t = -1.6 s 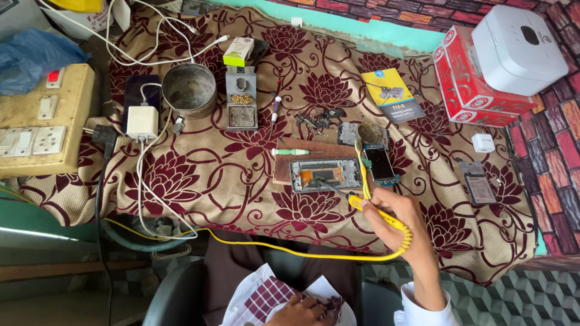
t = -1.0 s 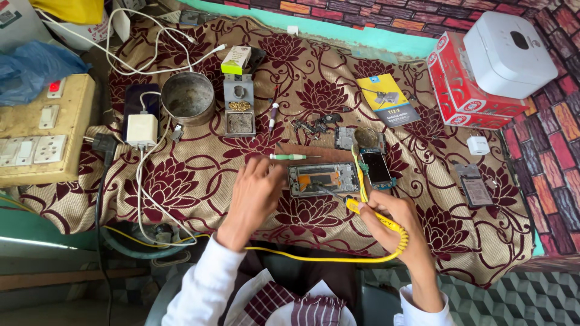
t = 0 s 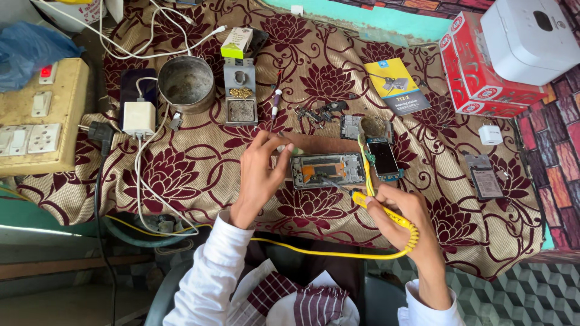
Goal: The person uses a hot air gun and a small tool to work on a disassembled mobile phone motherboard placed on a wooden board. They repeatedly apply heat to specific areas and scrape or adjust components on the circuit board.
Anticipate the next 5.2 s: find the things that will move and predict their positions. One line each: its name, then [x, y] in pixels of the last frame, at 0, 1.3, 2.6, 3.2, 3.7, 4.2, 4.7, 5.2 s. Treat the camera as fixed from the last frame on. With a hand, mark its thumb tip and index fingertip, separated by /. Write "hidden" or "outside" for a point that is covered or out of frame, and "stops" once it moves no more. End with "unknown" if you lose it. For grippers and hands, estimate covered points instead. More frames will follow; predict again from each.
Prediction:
yellow soldering iron: [373, 206] [372, 208] [372, 207] [372, 207] [383, 204] [383, 205] [386, 199] [387, 199]
small green and white screwdriver: [290, 149] [301, 163] stops
left hand: [289, 145]/[288, 143] [310, 162]/[302, 150] [305, 162]/[304, 151] [305, 163]/[306, 147] stops
right hand: [370, 203]/[382, 212] [368, 205]/[380, 212] [369, 203]/[380, 210] [370, 203]/[381, 212] [381, 201]/[387, 209] [380, 204]/[389, 213] [385, 194]/[394, 207] [384, 194]/[392, 206]

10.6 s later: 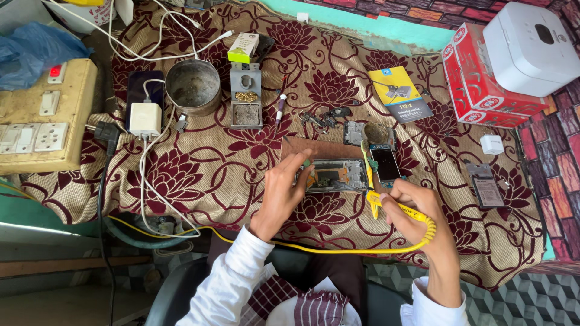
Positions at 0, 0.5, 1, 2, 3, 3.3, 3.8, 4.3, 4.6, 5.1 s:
yellow soldering iron: [388, 203] [388, 203] [388, 203] [388, 204] [396, 221] [388, 221] [389, 215] [389, 214] [390, 225] [382, 222]
left hand: [310, 167]/[312, 149] [310, 166]/[312, 149] [310, 167]/[312, 149] [310, 166]/[311, 149] [314, 157]/[312, 144] [321, 158]/[321, 145] [320, 164]/[321, 153] stops
right hand: [384, 199]/[393, 210] [385, 199]/[393, 210] [384, 200]/[391, 209] [384, 200]/[393, 211] [396, 217]/[403, 228] [388, 218]/[394, 227] [389, 212]/[392, 220] [389, 211]/[393, 220] [392, 221]/[394, 230] [384, 221]/[387, 231]

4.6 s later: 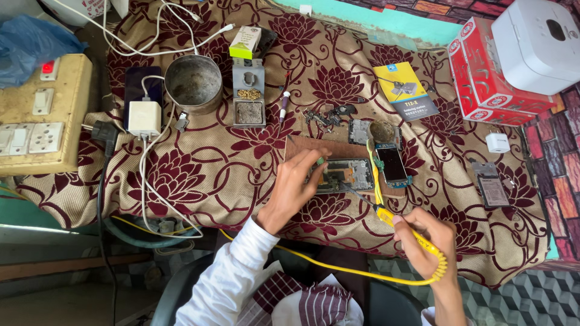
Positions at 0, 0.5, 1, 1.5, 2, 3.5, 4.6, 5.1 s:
yellow soldering iron: [396, 225] [388, 222] [388, 225] [413, 208] [430, 169] [426, 155] [396, 218] [388, 220]
small green and white screwdriver: [321, 164] [321, 165] [322, 165] [326, 164] [329, 159] stops
left hand: [325, 165]/[328, 152] [325, 165]/[327, 153] [325, 166]/[328, 154] [330, 167]/[331, 158] [334, 169]/[339, 158] [329, 166]/[339, 152] stops
right hand: [398, 221]/[400, 229] [389, 220]/[393, 230] [391, 222]/[394, 231] [422, 205]/[419, 210] [432, 163]/[429, 167] [430, 149]/[426, 153] [401, 216]/[398, 219] [391, 218]/[389, 220]

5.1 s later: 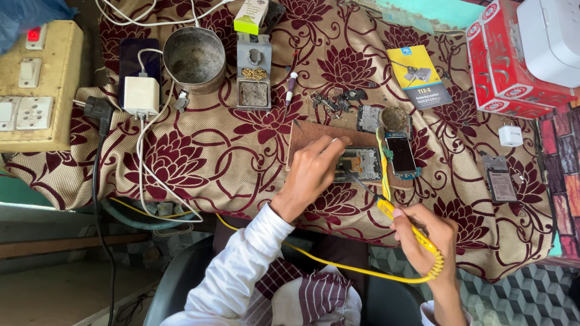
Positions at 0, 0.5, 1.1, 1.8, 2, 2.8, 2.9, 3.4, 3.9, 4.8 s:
yellow soldering iron: [395, 216] [393, 202] [397, 188] [398, 186] [398, 183] [405, 191] [411, 194] [406, 199] [404, 197] [397, 201]
right hand: [398, 214]/[396, 215] [394, 200]/[398, 210] [396, 183]/[402, 193] [393, 185]/[402, 192] [395, 181]/[405, 189] [405, 187]/[407, 199] [413, 190]/[414, 201] [407, 194]/[408, 204] [405, 193]/[406, 204] [397, 198]/[401, 210]

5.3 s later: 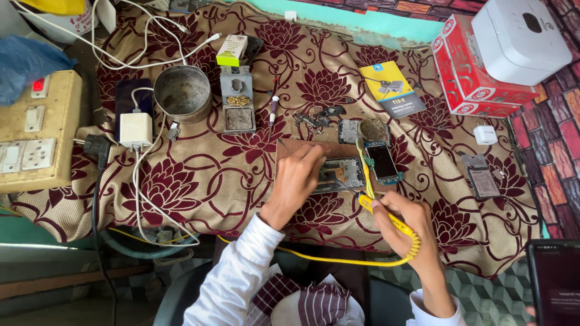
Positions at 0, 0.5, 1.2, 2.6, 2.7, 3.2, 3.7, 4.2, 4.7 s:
left hand: [322, 158]/[321, 153] [320, 156]/[318, 152] [316, 164]/[316, 159] stops

